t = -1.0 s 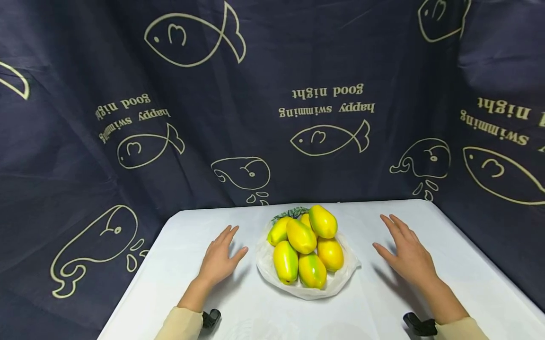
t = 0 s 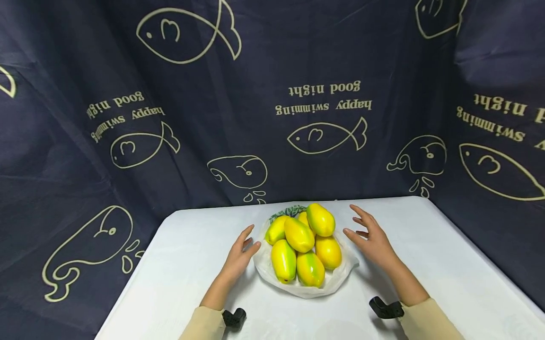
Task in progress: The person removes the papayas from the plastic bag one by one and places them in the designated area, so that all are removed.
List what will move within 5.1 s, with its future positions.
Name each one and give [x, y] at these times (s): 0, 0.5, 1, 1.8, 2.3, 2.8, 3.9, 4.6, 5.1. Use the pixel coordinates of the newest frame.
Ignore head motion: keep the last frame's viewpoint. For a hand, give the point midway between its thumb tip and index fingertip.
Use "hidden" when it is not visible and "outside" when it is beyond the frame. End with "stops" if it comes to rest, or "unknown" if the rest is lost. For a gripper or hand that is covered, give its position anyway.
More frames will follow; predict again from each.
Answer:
yellow-green papaya: [320, 220] [320, 220] [320, 220] [321, 220] [323, 217] [343, 209] [364, 218] stops
left hand: [256, 235] [259, 233] [264, 237] [263, 244] stops
right hand: [349, 218] [338, 218] [331, 217] [321, 219] [325, 217] [345, 209] [367, 217] stops

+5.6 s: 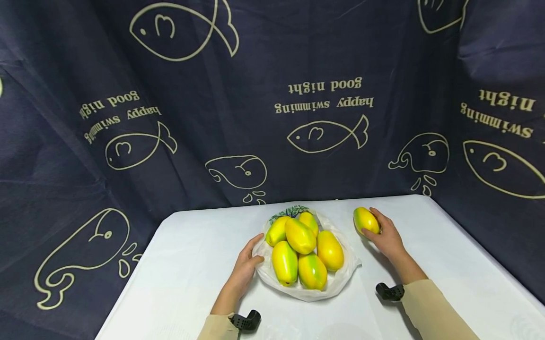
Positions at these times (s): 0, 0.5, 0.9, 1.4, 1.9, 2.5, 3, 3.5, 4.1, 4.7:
yellow-green papaya: [301, 236] [301, 236] [301, 236] [301, 236] [301, 236] [301, 236] [300, 236] [300, 236] [304, 231] [315, 221]
right hand: [370, 220] [369, 213] [358, 211] [342, 214] [322, 225] [307, 233] [300, 238] [301, 238] [307, 234] [320, 224]

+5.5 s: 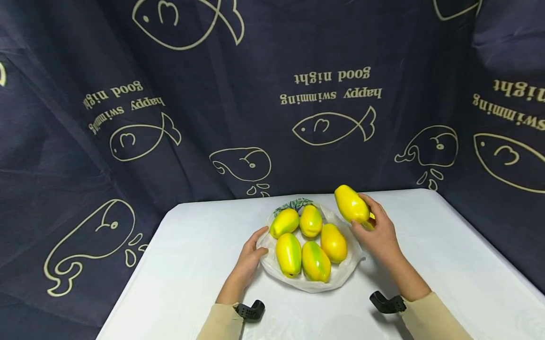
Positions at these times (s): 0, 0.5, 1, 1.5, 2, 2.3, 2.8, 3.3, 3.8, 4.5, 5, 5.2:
yellow-green papaya: [352, 205] [377, 203] [391, 205] [402, 212] [400, 217] [399, 219] [397, 219] [399, 219] stops
right hand: [359, 209] [383, 206] [398, 207] [409, 212] [409, 217] [408, 219] [407, 220] [406, 219] [407, 218] [393, 213] [373, 218] [362, 222]

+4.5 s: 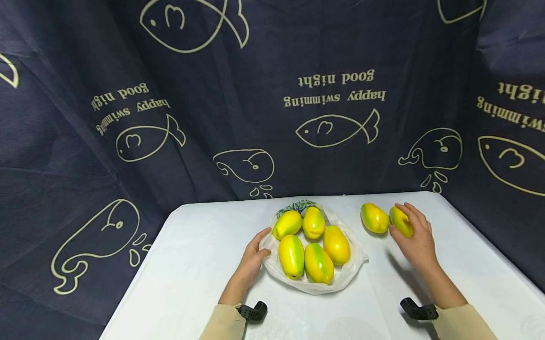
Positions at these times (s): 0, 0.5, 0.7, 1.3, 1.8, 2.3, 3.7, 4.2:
golden yellow papaya: [336, 246] [336, 246] [336, 246] [336, 246] [336, 246] [337, 244] [338, 244] [342, 236]
right hand: [397, 216] [376, 220] [366, 224] [346, 235] [340, 238] [334, 247] [339, 246] [345, 237]

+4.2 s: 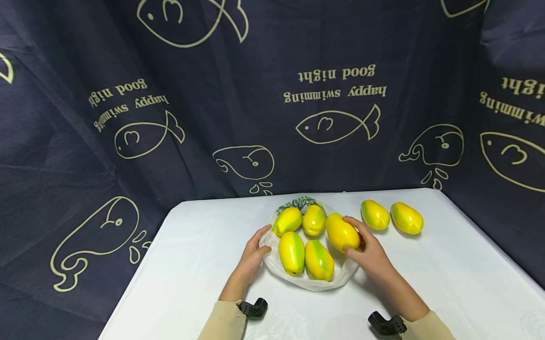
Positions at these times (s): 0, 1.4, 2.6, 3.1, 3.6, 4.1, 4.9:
golden yellow papaya: [342, 233] [391, 221] [426, 245] [426, 250] stops
right hand: [345, 234] [396, 221] [427, 242] [428, 244] [430, 244] [430, 244] [433, 238]

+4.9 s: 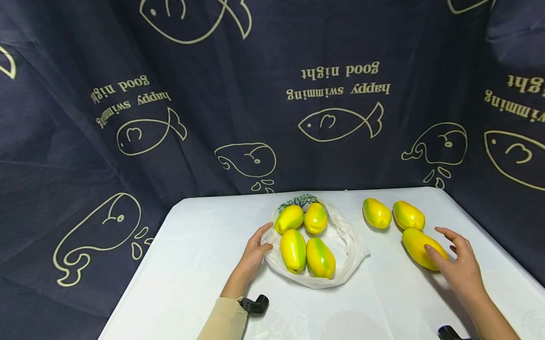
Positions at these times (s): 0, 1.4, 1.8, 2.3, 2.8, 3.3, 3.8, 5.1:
papaya with green stripe: [321, 259] [321, 259] [321, 259] [321, 259] [320, 257] [323, 257] [326, 255] [369, 231]
right hand: [435, 237] [360, 236] [335, 244] [325, 250] [316, 258] [317, 259] [322, 258] [368, 232]

